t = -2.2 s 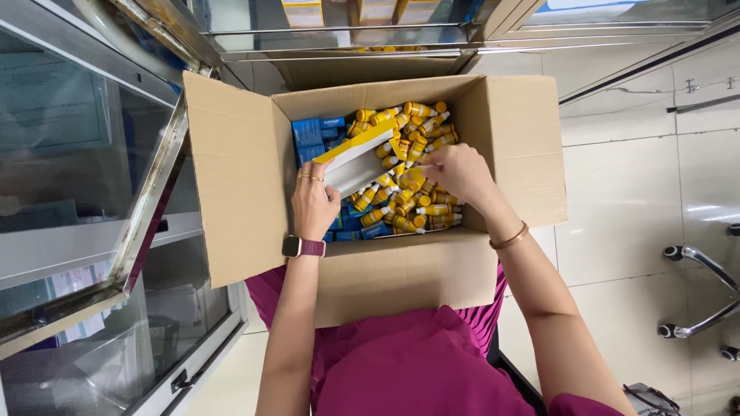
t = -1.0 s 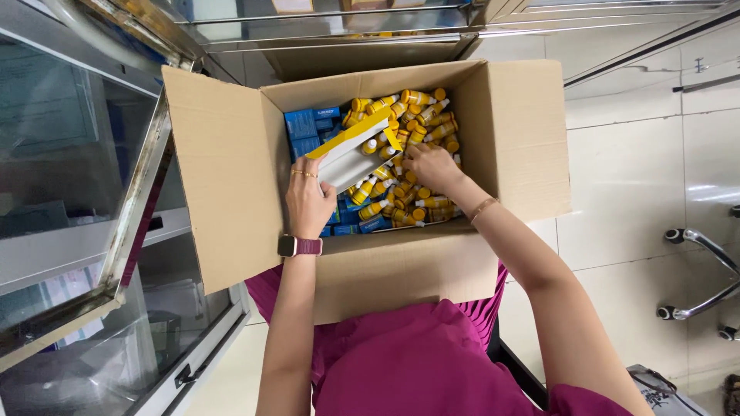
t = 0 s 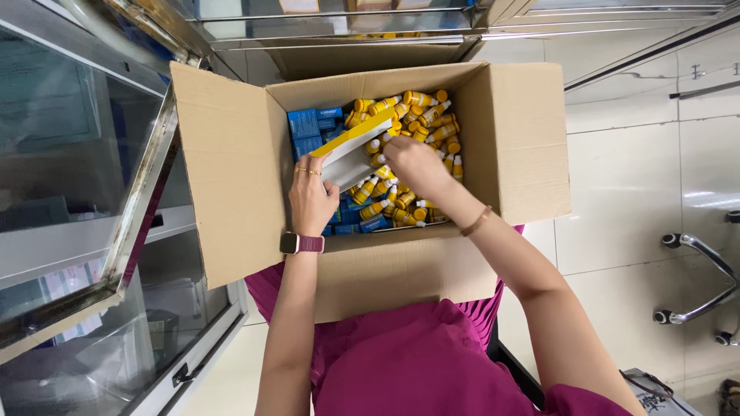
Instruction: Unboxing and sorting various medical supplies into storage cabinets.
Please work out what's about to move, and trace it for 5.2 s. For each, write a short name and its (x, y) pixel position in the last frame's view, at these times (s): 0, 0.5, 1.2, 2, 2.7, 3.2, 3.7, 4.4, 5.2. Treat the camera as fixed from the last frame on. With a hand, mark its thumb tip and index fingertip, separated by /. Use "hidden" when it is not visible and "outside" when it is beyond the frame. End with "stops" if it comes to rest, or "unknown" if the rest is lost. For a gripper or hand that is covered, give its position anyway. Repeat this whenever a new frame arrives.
small yellow bottle with white cap: hidden (425, 193) (364, 156) stops
small yellow bottle with white cap: hidden hidden hidden (419, 183) (420, 169) (371, 162) (367, 166) stops
small yellow bottle with white cap: hidden hidden hidden hidden hidden hidden hidden (400, 193) (353, 161)
right hand: (391, 161)/(393, 159) (438, 193)/(440, 197) (365, 161)/(375, 158) (428, 188)/(426, 185) (431, 171)/(435, 157) (370, 172)/(371, 155) (374, 167)/(370, 161) (415, 199)/(417, 198) (362, 171)/(356, 164)

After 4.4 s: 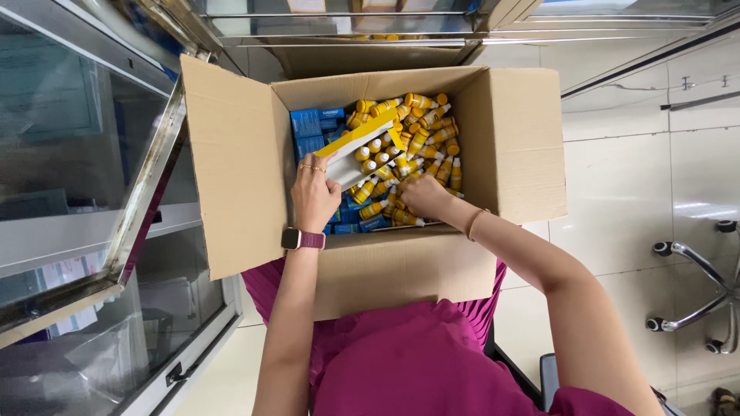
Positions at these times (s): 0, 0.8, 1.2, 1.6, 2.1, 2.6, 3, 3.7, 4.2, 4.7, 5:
small yellow bottle with white cap: (400, 194) (355, 161) stops
small yellow bottle with white cap: hidden hidden hidden hidden (394, 195) (358, 171) stops
small yellow bottle with white cap: hidden hidden hidden hidden hidden hidden hidden (404, 165) (424, 163) (341, 170) (339, 169)
right hand: (414, 200)/(416, 199) (363, 170)/(358, 164) (363, 168)/(365, 161) (400, 193)/(399, 191) (399, 199)/(395, 194) (364, 167)/(367, 162) (358, 173)/(364, 168) (397, 170)/(414, 164) (427, 156)/(433, 153) (345, 171)/(348, 167) (356, 177)/(362, 170)

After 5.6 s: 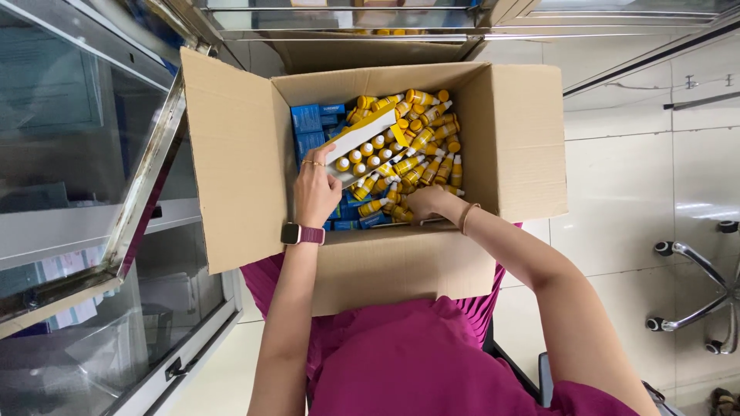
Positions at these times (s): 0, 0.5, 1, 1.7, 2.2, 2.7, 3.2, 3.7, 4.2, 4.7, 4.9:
small yellow bottle with white cap: (406, 206) (374, 192) (350, 173) stops
small yellow bottle with white cap: hidden hidden hidden (421, 140) (415, 157) (336, 169) stops
small yellow bottle with white cap: hidden hidden hidden hidden hidden hidden hidden (427, 149) (366, 172) (340, 180) (341, 181)
right hand: (416, 227)/(420, 216) (385, 190)/(394, 186) (357, 173)/(358, 170) (432, 152)/(426, 137) (420, 169)/(427, 145) (339, 174)/(341, 165) (363, 164)/(365, 160) (438, 155)/(437, 153) (379, 168)/(381, 162) (341, 183)/(344, 181) (348, 180)/(349, 175)

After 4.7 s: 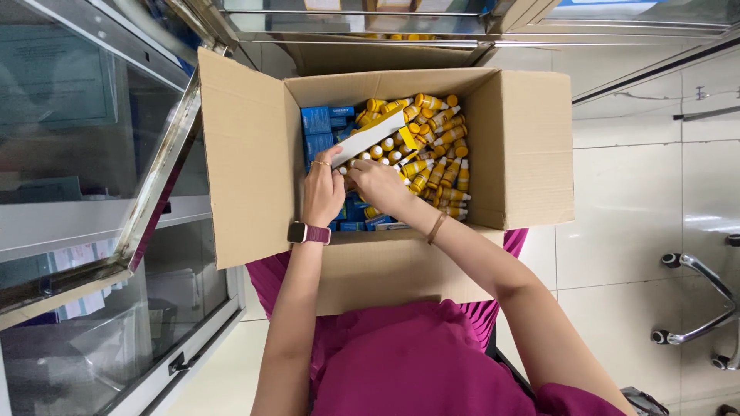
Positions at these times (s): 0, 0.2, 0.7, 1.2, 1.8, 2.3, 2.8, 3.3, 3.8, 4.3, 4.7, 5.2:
yellow medicine carton: (371, 148) (371, 148) (372, 149) (376, 151) (366, 160) (367, 159) (365, 164) (344, 164) (258, 154) outside outside outside
yellow medicine carton: hidden hidden hidden hidden hidden outside outside outside outside outside outside (428, 101)
left hand: (334, 171)/(337, 148) (334, 175)/(337, 148) (356, 173)/(330, 146) (356, 175)/(356, 155) (365, 186)/(361, 154) (358, 189)/(363, 148) (358, 186)/(361, 145) (354, 185)/(339, 152) (305, 178)/(271, 147) (298, 25)/outside outside (389, 120)/(353, 73)
right hand: (352, 183)/(355, 182) (359, 181)/(359, 176) (406, 150)/(412, 121) (406, 153)/(407, 129) (382, 166)/(365, 138) (386, 167)/(363, 141) (386, 166)/(373, 130) outside outside outside (419, 97)/(465, 48) (409, 171)/(447, 132)

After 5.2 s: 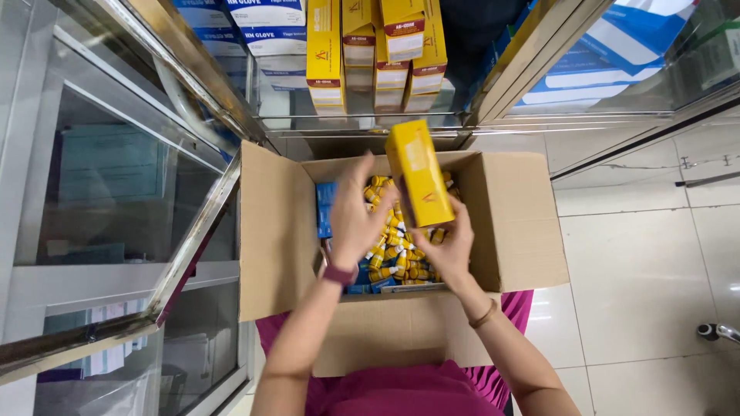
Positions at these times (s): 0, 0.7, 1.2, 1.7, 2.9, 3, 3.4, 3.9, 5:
yellow medicine carton: (419, 173) (395, 247) (402, 248) (393, 236) (371, 207) (369, 206) (364, 208) (363, 204) (354, 208)
left hand: (392, 188)/(363, 153) (381, 263)/(375, 211) (380, 261)/(369, 209) (372, 251)/(358, 206) (351, 244)/(354, 210) (348, 244)/(349, 207) (345, 244)/(344, 210) (341, 239)/(334, 205) (341, 239)/(330, 207)
right hand: (412, 230)/(442, 196) (405, 264)/(398, 227) (411, 229)/(409, 224) (406, 241)/(410, 219) (386, 211)/(408, 190) (394, 208)/(407, 193) (395, 197)/(398, 188) (403, 179)/(404, 187) (379, 197)/(385, 199)

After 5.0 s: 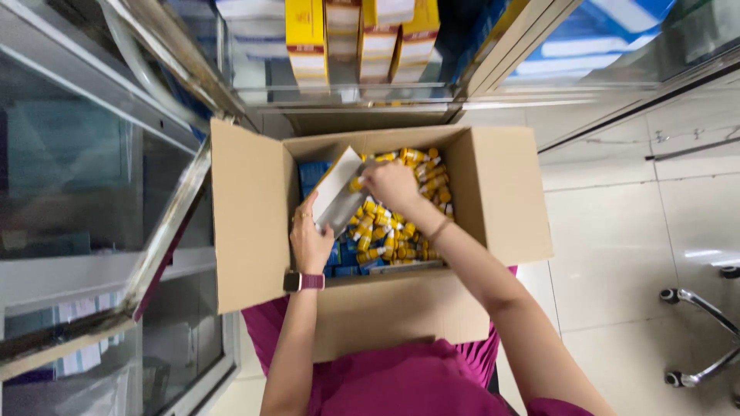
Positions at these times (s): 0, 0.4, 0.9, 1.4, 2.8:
small yellow bottle with white cap: hidden hidden hidden (416, 214) (372, 184)
right hand: (365, 180)/(372, 181) (367, 173)/(369, 170) (420, 199)/(427, 187) (421, 218)/(426, 206) (374, 184)/(376, 182)

